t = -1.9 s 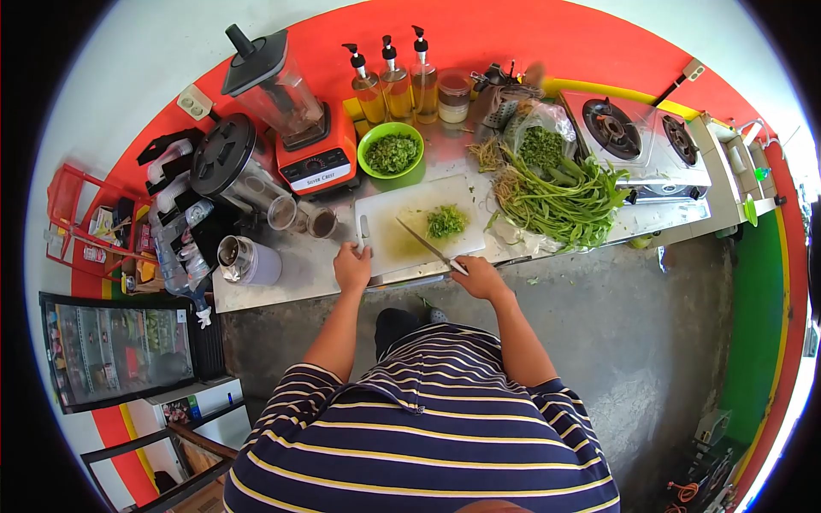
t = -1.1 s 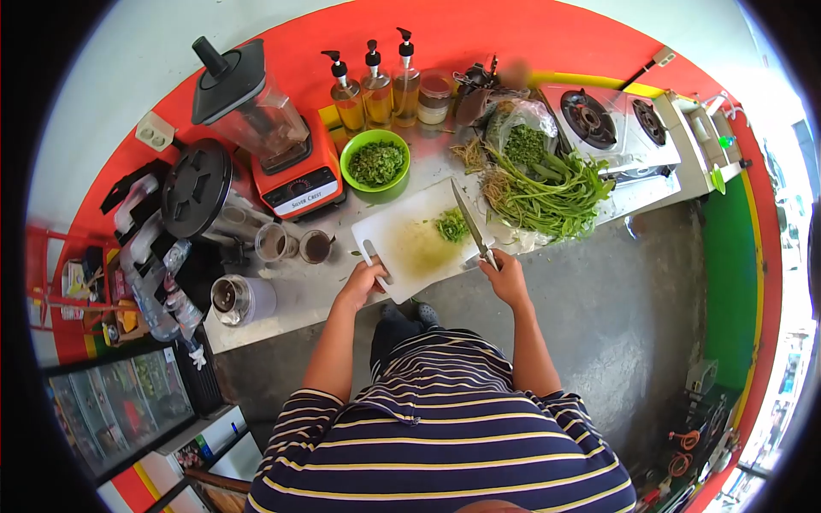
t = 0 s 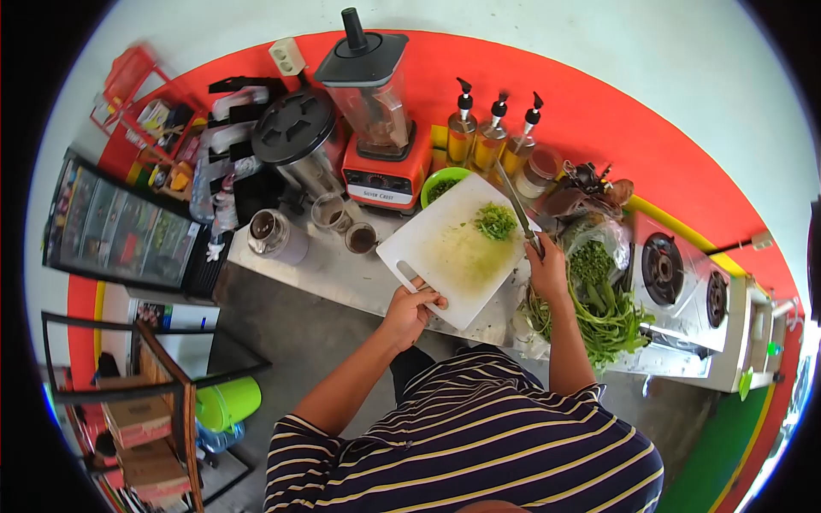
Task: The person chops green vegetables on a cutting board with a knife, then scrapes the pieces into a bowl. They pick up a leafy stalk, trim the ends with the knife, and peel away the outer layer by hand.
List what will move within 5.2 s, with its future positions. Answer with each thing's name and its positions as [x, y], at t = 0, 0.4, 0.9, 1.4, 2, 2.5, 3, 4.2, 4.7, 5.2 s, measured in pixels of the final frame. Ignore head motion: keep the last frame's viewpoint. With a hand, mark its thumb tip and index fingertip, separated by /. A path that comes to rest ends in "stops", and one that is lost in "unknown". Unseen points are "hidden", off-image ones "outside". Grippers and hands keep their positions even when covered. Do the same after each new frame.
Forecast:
white plastic cutting board: [457, 250] [453, 264] [452, 251] [452, 251] [452, 254] [445, 266] [447, 267] [457, 265] [442, 260] [435, 263]
kitchen knife: [520, 212] [492, 208] [500, 233] [476, 217] [486, 212] [481, 217] [487, 212] [479, 211] [512, 218] [501, 206]
pile of chopped greens: [495, 222] [477, 226] [469, 218] [463, 212] [461, 200] [461, 200] [461, 200] hidden hidden hidden
left hand: [434, 290]/[442, 273] [454, 302]/[449, 281] [464, 281]/[453, 263] [468, 281]/[461, 266] [462, 280]/[459, 267] [445, 294]/[444, 281] [434, 304]/[435, 287] [420, 263]/[431, 279] [405, 259]/[416, 273] [404, 264]/[411, 281]
right hand: [529, 243]/[532, 233] [508, 231]/[509, 219] [518, 233]/[515, 224] [501, 215]/[497, 210] [505, 214]/[503, 208] [494, 217]/[497, 212] [497, 216]/[502, 212] [496, 225]/[502, 224] [535, 237]/[538, 225] [529, 212]/[523, 199]

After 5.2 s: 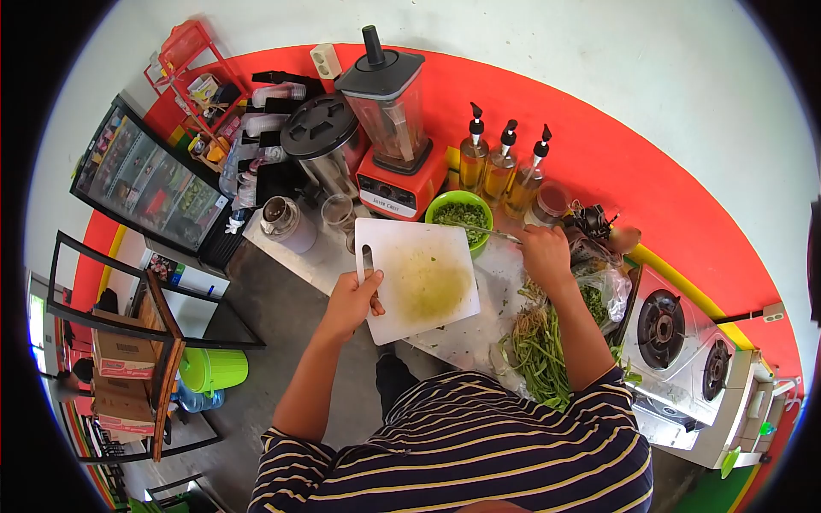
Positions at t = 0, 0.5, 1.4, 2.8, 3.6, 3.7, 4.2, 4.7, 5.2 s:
white plastic cutting board: [416, 276] [415, 276] [437, 310] [445, 309] stops
kitchen knife: [493, 233] [497, 235] [487, 318] [469, 338] [469, 338] [469, 338] [469, 338] [469, 338] [474, 319]
leafy green stalk: hidden hidden hidden hidden [563, 337] [562, 341] [569, 342] [463, 265] [396, 290]
left hand: [380, 268]/[385, 286] [369, 268]/[377, 285] [396, 280]/[391, 297] [493, 309]/[501, 306] [566, 320]/[565, 323] [571, 317]/[569, 323] [605, 310]/[618, 322] [476, 239]/[494, 245] [406, 278]/[420, 281]
right hand: [520, 244]/[516, 230] [524, 260]/[527, 245] [476, 351]/[490, 339] [526, 354]/[547, 344] [565, 355]/[570, 350] [563, 360]/[568, 354] [549, 387]/[559, 380] [487, 342]/[498, 329] [455, 346]/[475, 343]

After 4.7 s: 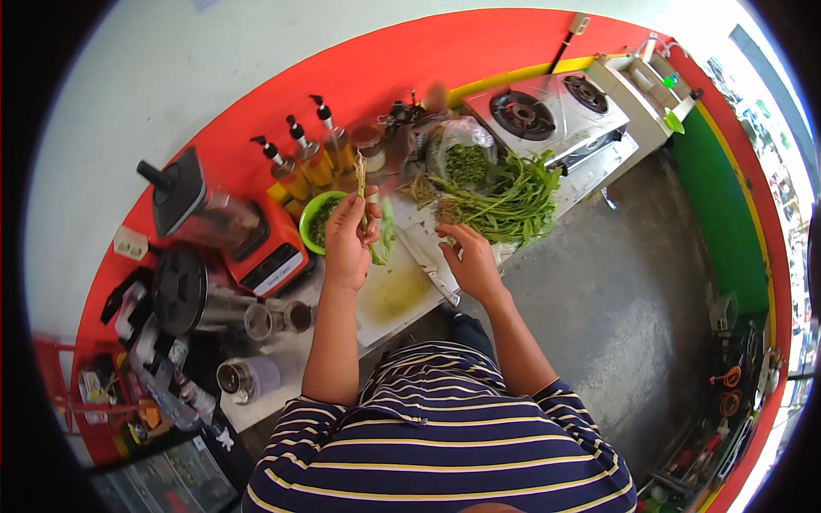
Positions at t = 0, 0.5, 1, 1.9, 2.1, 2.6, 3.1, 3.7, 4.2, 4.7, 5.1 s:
kitchen knife: [427, 267] [419, 256] [376, 260] [398, 275] [415, 251] [419, 194] [416, 233] [416, 213] [412, 205] [362, 250] [349, 266]
leafy green stalk: [372, 221] [359, 300] [360, 304] [391, 296] [390, 293] [371, 267] [389, 268] [397, 265] [383, 239] [381, 250] [374, 260]
left hand: [358, 197]/[372, 187] [353, 285]/[362, 275] [353, 286]/[364, 279] [385, 272]/[390, 270] [382, 267]/[383, 262] [350, 261]/[351, 249] [361, 270]/[357, 258] [384, 291]/[385, 278] [386, 267]/[383, 259] [378, 261]/[385, 258] [368, 272]/[374, 266]
right hand: [446, 242]/[440, 227] [433, 286]/[439, 267] [400, 280]/[392, 273] [398, 280]/[392, 267] [406, 253]/[403, 242] [423, 198]/[420, 205] [413, 250]/[410, 258] [404, 240]/[411, 253] [407, 243]/[411, 229] [397, 270]/[392, 233] [382, 283]/[372, 241]

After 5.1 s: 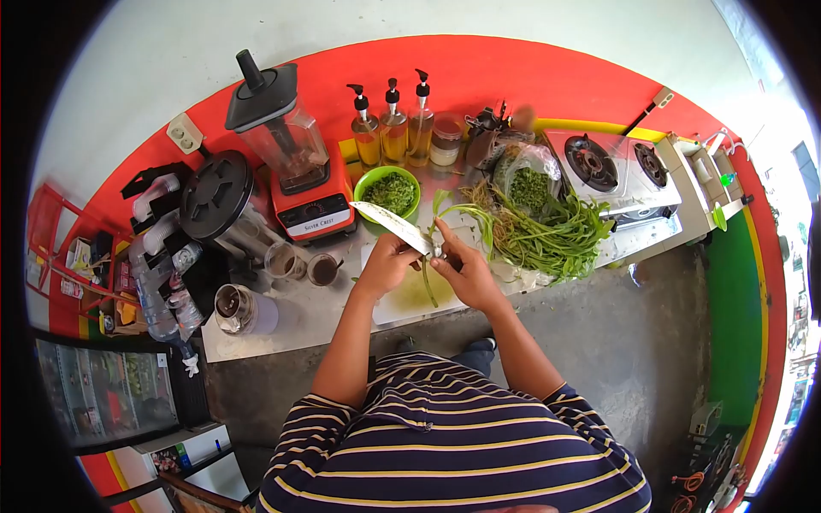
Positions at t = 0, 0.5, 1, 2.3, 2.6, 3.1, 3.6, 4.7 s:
kitchen knife: [404, 232] [381, 229] [464, 244] [430, 251] [435, 227] [438, 224] [427, 229] [470, 234]
leafy green stalk: [432, 235] [417, 228] [381, 234] [357, 242] [403, 229] [439, 232] [412, 247] [357, 254]
torn green leaf: hidden [410, 279] [472, 245] [406, 274] stops
left hand: [422, 245]/[429, 242] [402, 245]/[410, 242] [377, 252]/[383, 250] [356, 261]/[361, 252] [401, 246]/[403, 242] [432, 251]/[435, 248] [410, 250]/[418, 249] [353, 260]/[358, 260]
right hand: [433, 260]/[438, 215] [414, 255]/[408, 230] [467, 244]/[462, 255] [436, 255]/[430, 266] [451, 240]/[439, 233] [452, 247]/[447, 220] [441, 246]/[429, 225] [478, 234]/[472, 245]

